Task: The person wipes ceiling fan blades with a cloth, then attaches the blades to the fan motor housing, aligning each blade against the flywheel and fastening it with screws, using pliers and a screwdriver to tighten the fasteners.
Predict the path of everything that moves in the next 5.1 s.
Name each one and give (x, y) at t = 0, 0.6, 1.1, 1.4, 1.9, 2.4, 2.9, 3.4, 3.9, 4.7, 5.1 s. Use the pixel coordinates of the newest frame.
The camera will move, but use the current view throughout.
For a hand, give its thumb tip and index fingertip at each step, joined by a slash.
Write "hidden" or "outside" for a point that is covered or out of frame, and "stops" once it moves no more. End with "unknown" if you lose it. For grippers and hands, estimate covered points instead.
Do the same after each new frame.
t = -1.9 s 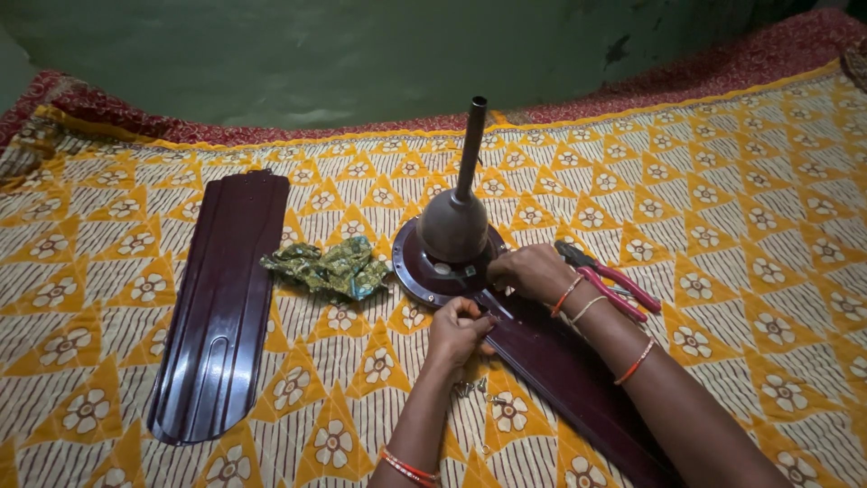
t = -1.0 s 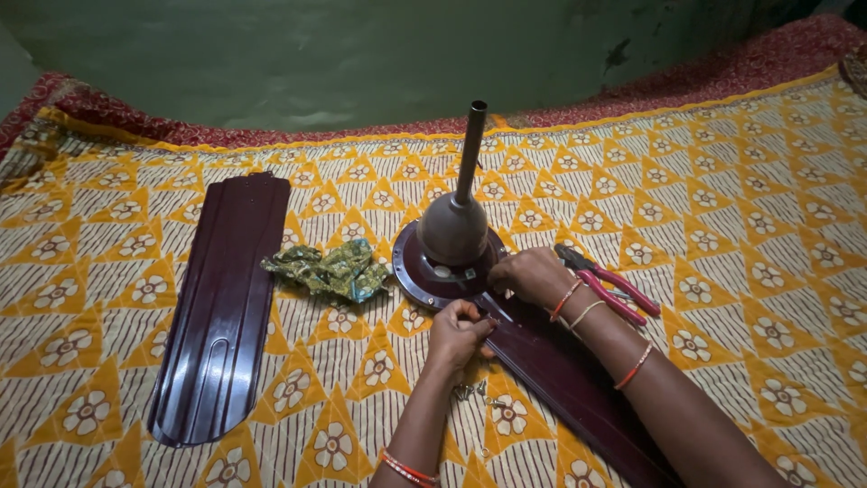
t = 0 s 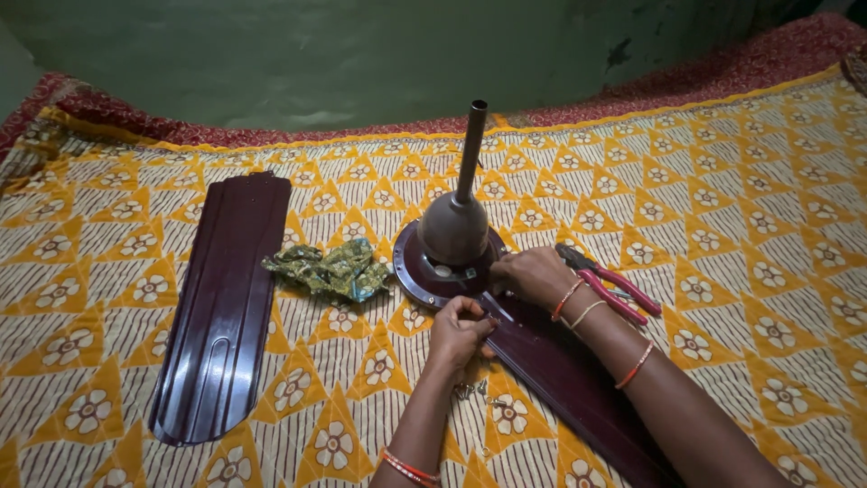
metal T-handle screwdriver: hidden hidden hidden hidden hidden hidden hidden hidden (557, 276) (564, 221) (546, 223)
right hand: (501, 285)/(500, 280) (500, 289)/(495, 280) (503, 290)/(502, 280) (503, 288)/(496, 281) (496, 289)/(499, 277) (499, 286)/(493, 276) (500, 289)/(495, 277) (503, 286)/(497, 282) (578, 277)/(577, 273) (557, 229)/(567, 222) (539, 225)/(550, 197)

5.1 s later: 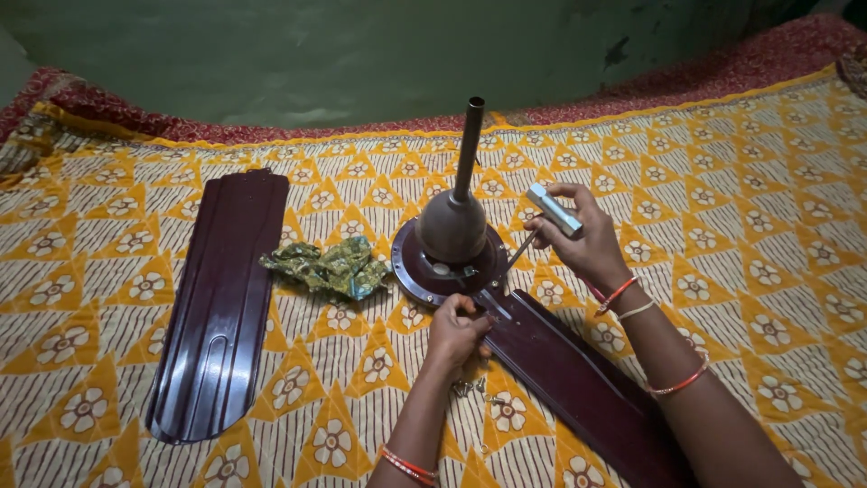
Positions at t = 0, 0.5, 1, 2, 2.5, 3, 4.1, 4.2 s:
metal T-handle screwdriver: (545, 221) (539, 225) (538, 226) (533, 224) (523, 224) (511, 224) stops
right hand: (538, 223)/(549, 195) (532, 228)/(540, 197) (531, 230)/(537, 201) (526, 227)/(532, 197) (512, 231)/(505, 197) (518, 226)/(505, 190) (521, 232)/(507, 200) (520, 226)/(509, 204)

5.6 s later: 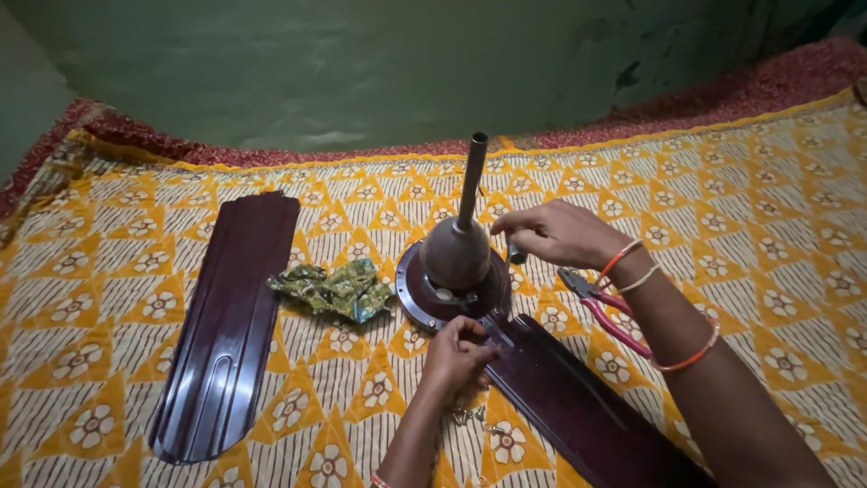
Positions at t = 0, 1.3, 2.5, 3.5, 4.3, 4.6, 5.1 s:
metal T-handle screwdriver: (515, 253) (506, 239) (499, 244) (509, 233) (490, 259) (498, 245) (510, 257)
left hand: (493, 348)/(481, 336) (448, 281)/(401, 250) (455, 275)/(412, 231) (477, 299)/(409, 260) (483, 303)/(412, 262) stops
right hand: (515, 237)/(495, 229) (502, 248)/(505, 232) (515, 239)/(496, 223) (505, 248)/(495, 245) (500, 253)/(490, 240) (501, 249)/(505, 236) (513, 241)/(492, 239)

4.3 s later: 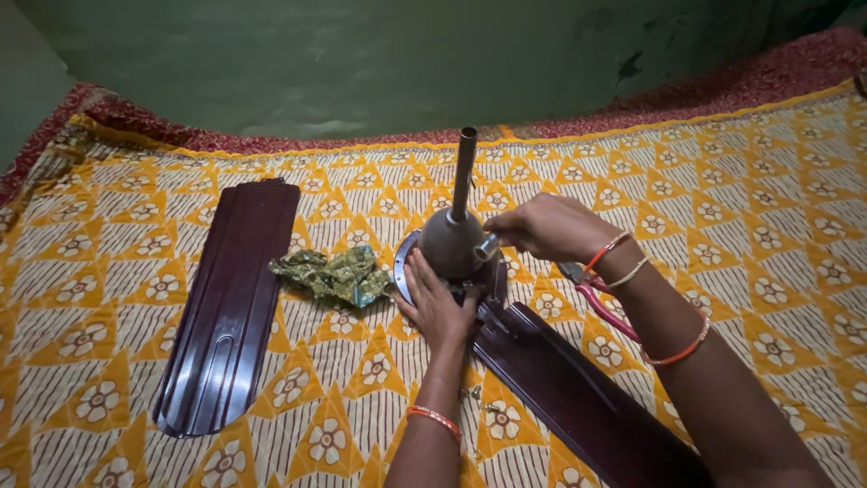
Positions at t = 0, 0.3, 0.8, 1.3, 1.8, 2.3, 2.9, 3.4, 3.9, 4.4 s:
metal T-handle screwdriver: (489, 248) (497, 234) (508, 246) (488, 236) (506, 224) (500, 245) (488, 251) (486, 230) (508, 251) (496, 266)
right hand: (499, 243)/(489, 229) (500, 238)/(504, 226) (511, 230)/(491, 228) (496, 241)/(495, 225) (503, 239)/(495, 239) (513, 256)/(480, 235) (487, 258)/(483, 234) (476, 241)/(502, 234) (492, 221)/(485, 215) (478, 226)/(480, 227)

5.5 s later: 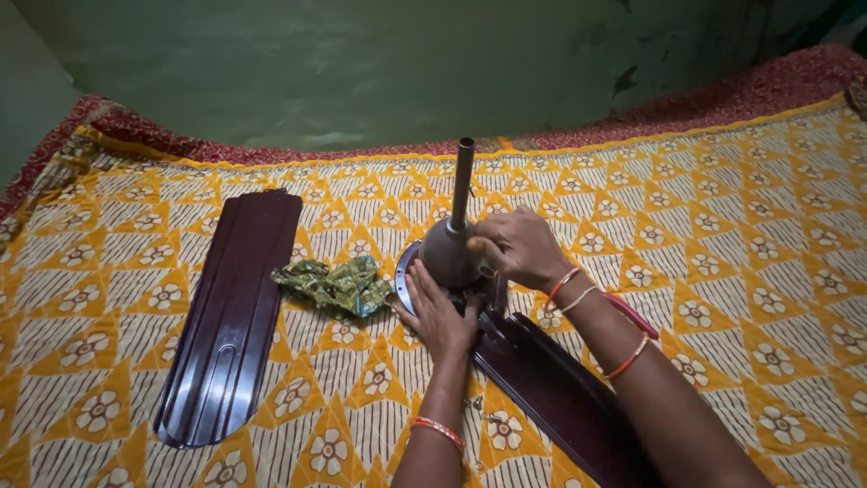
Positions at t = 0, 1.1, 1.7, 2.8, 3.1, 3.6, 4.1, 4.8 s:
metal T-handle screwdriver: (493, 275) (491, 235) (483, 234) (496, 264) (496, 265) (493, 299) (493, 295) (493, 290)
right hand: (469, 244)/(484, 251) (471, 243)/(507, 248) (475, 231)/(485, 234) (488, 234)/(479, 235) (486, 234)/(476, 230) (479, 283)/(466, 285) (485, 279)/(488, 274) (474, 250)/(470, 251)

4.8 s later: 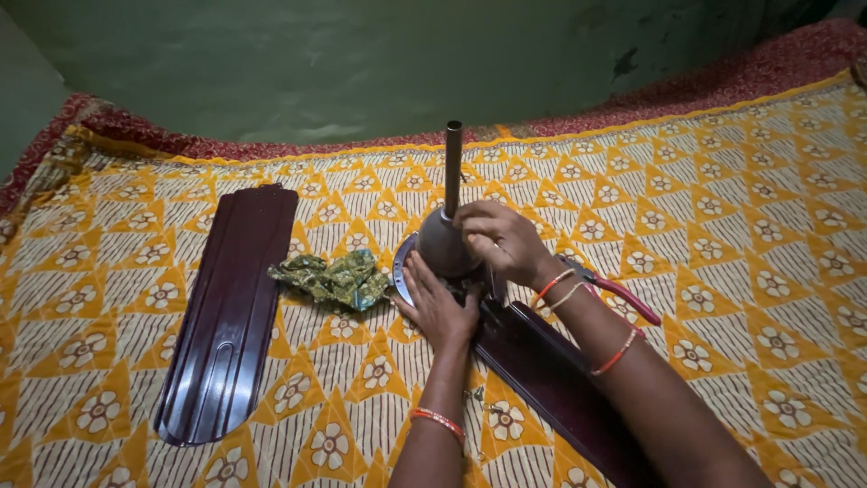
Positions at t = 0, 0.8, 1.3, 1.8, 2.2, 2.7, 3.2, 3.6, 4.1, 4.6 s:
metal T-handle screwdriver: (493, 281) (549, 213) (545, 292) (558, 298) stops
maroon fan blade: (570, 396) (570, 396) (570, 396) (568, 398) (563, 398) (563, 401) (564, 399) (564, 401) (586, 380) (586, 380)
right hand: (473, 241)/(470, 242) (552, 219)/(552, 207) (556, 299)/(547, 297) (490, 366)/(509, 308) (488, 368)/(508, 294) (494, 370)/(506, 305) (486, 370)/(479, 307) (488, 371)/(478, 304) (468, 382)/(464, 371) (463, 397)/(462, 388)

